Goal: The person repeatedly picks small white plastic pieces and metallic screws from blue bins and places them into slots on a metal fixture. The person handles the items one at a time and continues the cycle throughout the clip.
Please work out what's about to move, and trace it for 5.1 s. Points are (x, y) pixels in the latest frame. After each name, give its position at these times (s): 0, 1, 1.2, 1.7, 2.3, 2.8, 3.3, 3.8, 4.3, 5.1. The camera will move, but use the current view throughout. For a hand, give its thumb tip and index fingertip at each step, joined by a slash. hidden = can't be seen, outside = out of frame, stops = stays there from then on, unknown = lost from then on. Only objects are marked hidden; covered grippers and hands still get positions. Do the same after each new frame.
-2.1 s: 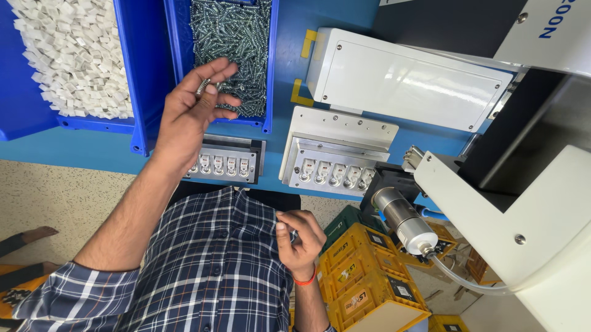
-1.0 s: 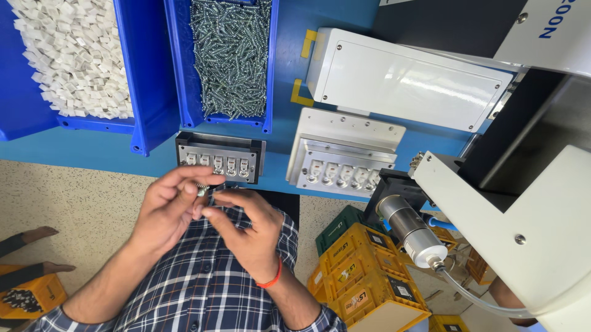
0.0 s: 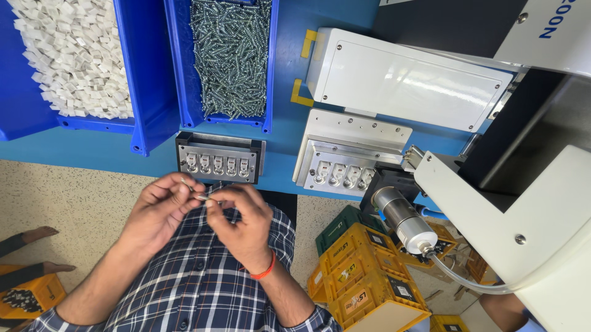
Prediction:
handful of metal screws: (192, 193) (209, 198) (211, 201) (187, 189) (195, 191) (177, 191) (176, 202) (181, 193) (166, 181) hidden
metal screw: (207, 198) (217, 197) (220, 202) (234, 166) stops
left hand: (183, 188)/(192, 184) (211, 202)/(219, 194) (215, 203)/(223, 195) (187, 186)/(201, 178) (194, 184)/(208, 185) (177, 188)/(192, 174) (178, 202)/(190, 168) (188, 198)/(188, 188) (165, 185)/(169, 173) (152, 174)/(165, 166)
right hand: (210, 203)/(215, 197) (222, 201)/(221, 193) (222, 203)/(223, 198) (231, 172)/(233, 166) (205, 199)/(206, 191) (220, 174)/(219, 166) (189, 207)/(183, 200) (194, 194)/(198, 188) (206, 174)/(206, 167) (194, 181)/(191, 173)

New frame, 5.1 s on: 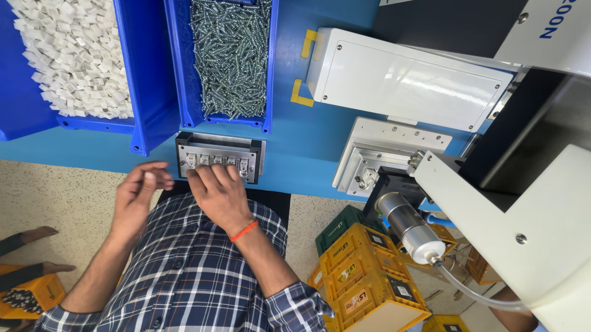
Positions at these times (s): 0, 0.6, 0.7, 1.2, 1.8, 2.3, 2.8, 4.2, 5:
handful of white plastic pieces: hidden hidden hidden hidden (107, 83) (71, 75) (103, 171) (161, 190) (185, 192)
left hand: (153, 174)/(165, 167) (127, 119)/(117, 98) (138, 102)/(123, 68) (132, 87)/(121, 73) (87, 61)/(102, 57) (53, 61)/(68, 69) (87, 160)/(105, 164) (157, 191)/(165, 183) (180, 187)/(189, 191)
right hand: (194, 181)/(191, 173) (187, 178)/(186, 167) (187, 188)/(192, 176) (215, 202)/(222, 194) (213, 204)/(219, 197) (200, 205)/(206, 198) (132, 228)/(136, 204) (242, 172)/(244, 165) (242, 171)/(242, 163)

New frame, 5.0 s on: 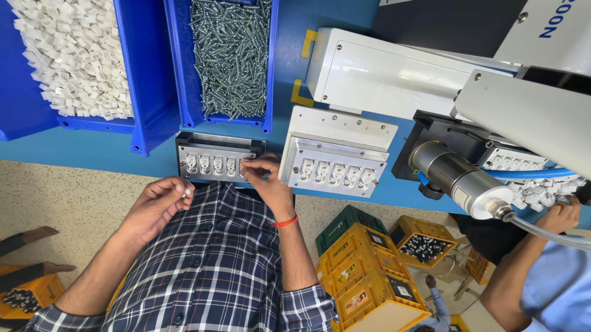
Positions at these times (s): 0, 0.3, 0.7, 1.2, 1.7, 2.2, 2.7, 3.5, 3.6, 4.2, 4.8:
handful of white plastic pieces: (186, 192) (194, 191) (199, 189) (177, 183) (180, 186) (186, 186) (188, 184) (173, 183) (174, 185) (177, 184) (164, 180)
small white plastic piece: hidden hidden (204, 187) (229, 166) (229, 166) hidden hidden hidden hidden hidden hidden
small white plastic piece: hidden hidden hidden hidden (180, 186) (186, 186) (213, 171) (216, 164) (216, 163) hidden hidden
small white plastic piece: hidden hidden hidden hidden hidden hidden hidden (173, 183) (174, 185) (203, 172) (203, 163)
left hand: (180, 187)/(189, 191) (187, 187)/(196, 185) (198, 188)/(208, 179) (171, 176)/(192, 172) (173, 181)/(186, 182) (179, 179)/(193, 183) (184, 182)/(197, 176) (167, 181)/(176, 178) (166, 180)/(176, 179) (177, 183)/(184, 177) (160, 182)/(169, 174)
right hand: (243, 171)/(243, 164) (232, 176)/(235, 164) (214, 188)/(214, 180) (229, 169)/(229, 163) (229, 168)/(229, 162) (203, 186)/(208, 172) (218, 174)/(218, 165) (217, 164)/(216, 159) (216, 161)/(216, 157) (205, 173)/(202, 168) (203, 161)/(201, 158)

